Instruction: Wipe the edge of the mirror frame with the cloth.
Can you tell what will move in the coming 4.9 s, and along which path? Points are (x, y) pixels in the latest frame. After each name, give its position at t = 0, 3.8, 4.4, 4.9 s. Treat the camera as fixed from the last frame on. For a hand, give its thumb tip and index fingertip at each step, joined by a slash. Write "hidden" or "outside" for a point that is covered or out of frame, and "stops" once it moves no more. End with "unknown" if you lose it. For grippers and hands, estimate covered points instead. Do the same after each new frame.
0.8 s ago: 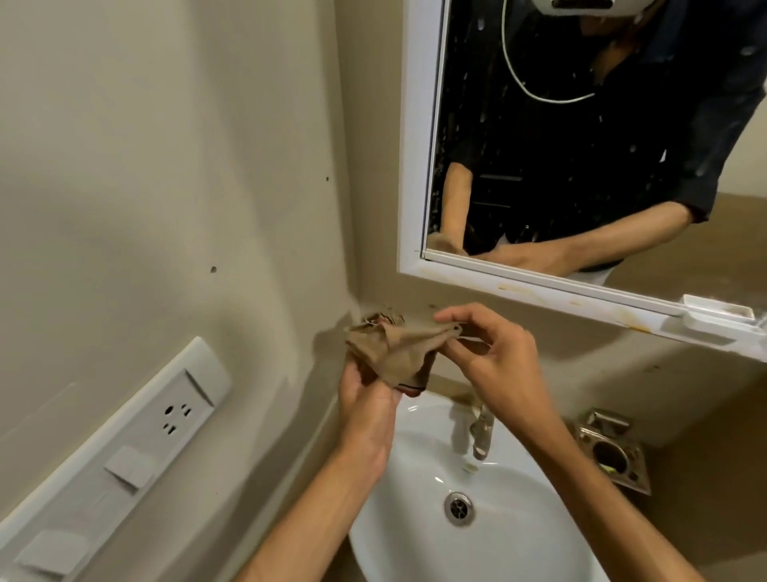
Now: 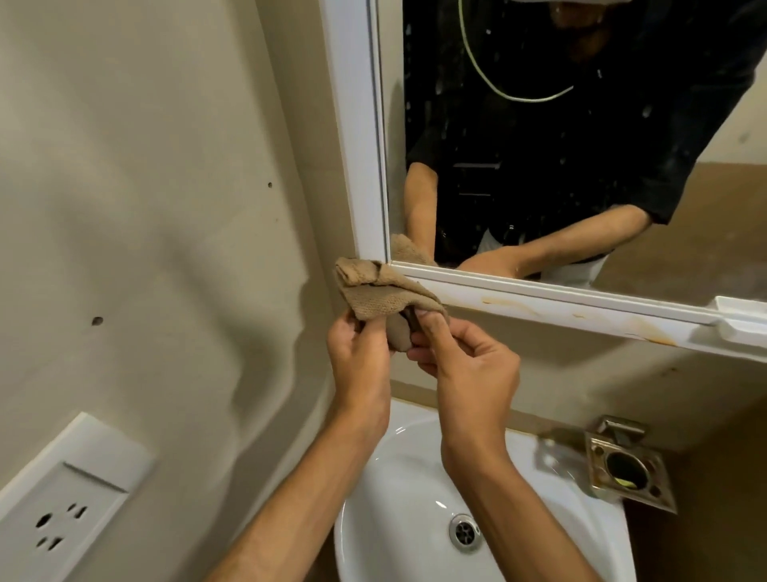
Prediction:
brown cloth with red stripe: (386, 295) (559, 335) (659, 361) (734, 372)
left hand: (389, 312)/(397, 300) (617, 346)/(561, 301) (663, 396)/(665, 331) (665, 418)/(701, 362)
right hand: (429, 310)/(422, 319) (662, 427)/(714, 391) outside/(766, 369) outside

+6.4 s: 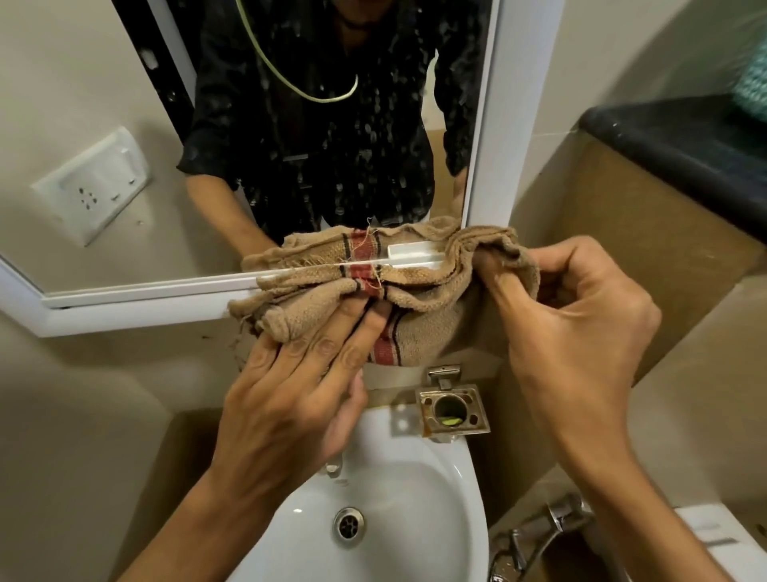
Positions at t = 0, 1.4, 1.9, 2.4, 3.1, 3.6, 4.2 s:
brown cloth with red stripe: (389, 300) (162, 333) (45, 330) (81, 334) (300, 321) (100, 339) (185, 335)
left hand: (352, 366)/(366, 303) (137, 385)/(114, 320) (4, 364)/outside (35, 336)/outside (314, 343)/(243, 303) (106, 359)/(56, 316) (196, 349)/(144, 310)
right hand: (494, 246)/(506, 261) (243, 316)/(254, 319) (74, 328)/(84, 328) (123, 319)/(134, 354) (376, 298)/(383, 329) (169, 316)/(189, 349) (264, 312)/(276, 354)

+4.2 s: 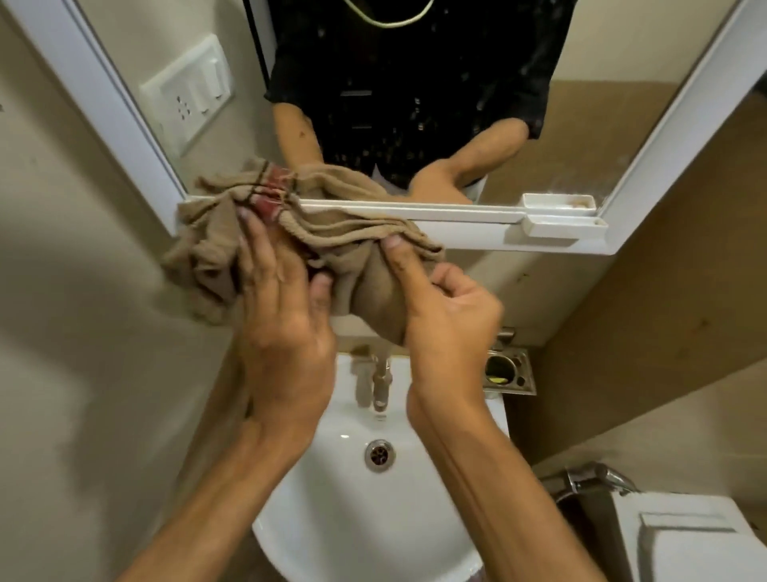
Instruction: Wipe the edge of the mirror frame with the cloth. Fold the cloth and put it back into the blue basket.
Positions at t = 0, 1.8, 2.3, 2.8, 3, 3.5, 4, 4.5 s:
brown cloth with red stripe: (312, 254) outside outside outside outside outside outside outside
right hand: (390, 243)/(398, 286) outside outside outside outside outside outside unknown

